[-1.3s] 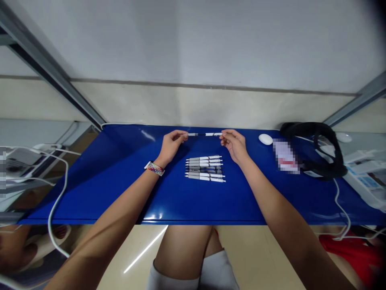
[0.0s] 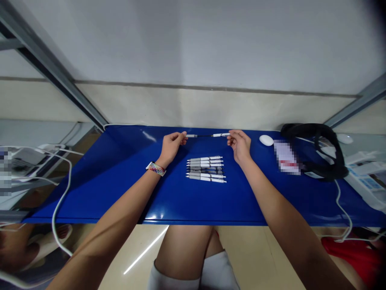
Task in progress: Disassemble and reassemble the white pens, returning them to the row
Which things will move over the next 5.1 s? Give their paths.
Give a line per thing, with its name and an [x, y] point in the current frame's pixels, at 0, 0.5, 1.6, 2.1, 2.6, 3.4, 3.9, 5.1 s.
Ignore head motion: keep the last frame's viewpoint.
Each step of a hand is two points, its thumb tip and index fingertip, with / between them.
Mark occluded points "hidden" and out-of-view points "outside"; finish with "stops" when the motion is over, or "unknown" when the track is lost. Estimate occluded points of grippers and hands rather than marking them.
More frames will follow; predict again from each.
white pen with grey grip: [216, 135] [203, 140] [204, 141] [204, 141] [204, 138] [207, 137] stops
left hand: [187, 132]/[187, 140] [192, 136]/[190, 146] [196, 142]/[196, 141] [196, 144]/[192, 144] [195, 142]/[192, 139] stops
right hand: [230, 133]/[231, 133] [216, 139]/[216, 139] [216, 139]/[217, 138] [216, 139]/[217, 138] [222, 137]/[219, 132] [224, 134]/[222, 131] stops

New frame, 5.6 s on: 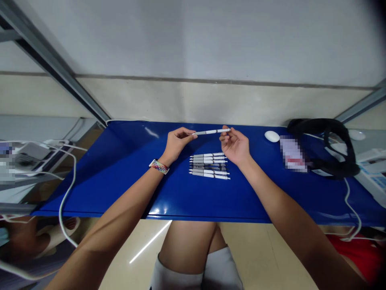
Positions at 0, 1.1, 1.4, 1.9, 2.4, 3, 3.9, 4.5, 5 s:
white pen with grey grip: [211, 132] [211, 132] [211, 133] [211, 132] [211, 132] [209, 136] [208, 151] stops
left hand: [198, 136]/[195, 134] [199, 137]/[195, 134] [198, 136]/[195, 134] [198, 136]/[195, 134] [199, 137]/[195, 135] [198, 141]/[195, 138] [197, 154]/[199, 152] [196, 150]/[200, 150] [194, 141]/[198, 140]
right hand: [229, 127]/[226, 126] [229, 126]/[226, 128] [228, 128]/[227, 128] [229, 127]/[227, 127] [229, 125]/[226, 128] [221, 135]/[219, 133] [219, 150]/[219, 151] [220, 150]/[219, 151] [224, 144]/[221, 139]

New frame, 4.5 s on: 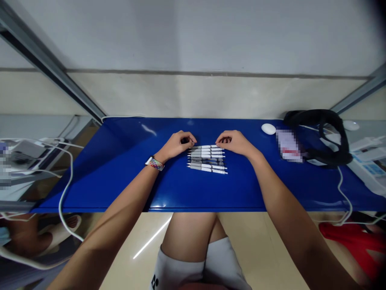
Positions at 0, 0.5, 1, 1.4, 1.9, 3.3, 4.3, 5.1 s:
white pen with grey grip: [207, 169] [207, 169] [206, 170] [207, 170] [205, 171] [205, 129] stops
left hand: [194, 144]/[197, 144] [191, 136]/[195, 134] [190, 137]/[198, 136] [190, 137]/[199, 137] [183, 136]/[189, 137] [195, 128]/[196, 131] [196, 130]/[197, 132] [198, 132]/[196, 130]
right hand: [217, 144]/[216, 145] [221, 138]/[218, 133] [218, 141]/[214, 136] [218, 143]/[214, 136] [210, 178]/[201, 179] [216, 127]/[216, 126] stops

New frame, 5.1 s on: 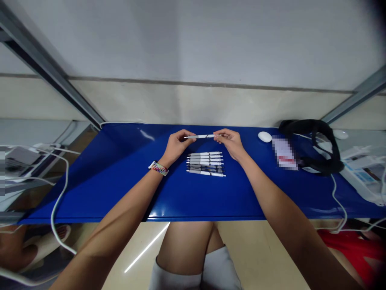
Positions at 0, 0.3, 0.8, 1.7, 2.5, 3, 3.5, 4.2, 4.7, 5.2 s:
white pen with grey grip: [203, 136] [204, 136] [204, 135] [209, 132] [216, 131] stops
left hand: [198, 139]/[196, 137] [197, 138]/[195, 135] [195, 136]/[193, 137] [187, 133]/[188, 134] [186, 129]/[186, 138] stops
right hand: [214, 136]/[214, 134] [215, 136]/[215, 134] [216, 135]/[216, 133] [222, 131]/[222, 130] [229, 129]/[228, 129] stops

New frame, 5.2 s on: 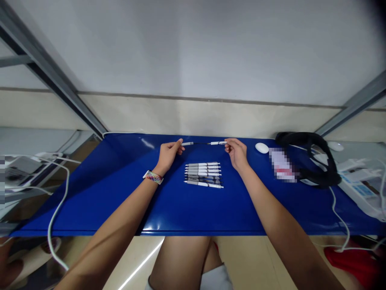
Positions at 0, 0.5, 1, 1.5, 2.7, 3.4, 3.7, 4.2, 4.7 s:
white pen with grey grip: [214, 143] [214, 143] [213, 143] [204, 147] [201, 146] [201, 147] [202, 147] [202, 148] [205, 145]
left hand: [183, 139]/[184, 150] [184, 139]/[185, 151] [186, 141]/[186, 152] [189, 143]/[189, 155] [189, 144]/[189, 145] [191, 148]/[191, 139] [192, 147]/[193, 144] [193, 149]/[191, 149] [194, 150]/[192, 147]
right hand: [227, 141]/[226, 141] [227, 141]/[226, 141] [225, 141]/[226, 142] [217, 144]/[216, 143] [213, 147]/[213, 146] [213, 148]/[212, 146] [213, 147]/[213, 145] [214, 147]/[213, 145] [222, 139]/[214, 141]

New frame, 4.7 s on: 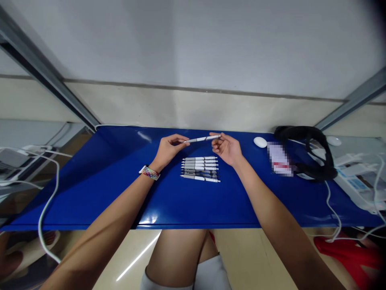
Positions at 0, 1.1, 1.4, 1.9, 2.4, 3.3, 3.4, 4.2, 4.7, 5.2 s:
right hand: [220, 133]/[211, 135] [220, 133]/[217, 133] [220, 132]/[218, 131] [220, 132]/[220, 133] [221, 132]/[219, 131] [223, 127]/[218, 134] [222, 127]/[217, 133] [223, 126]/[217, 131] [227, 127]/[217, 129] [228, 126]/[216, 130]

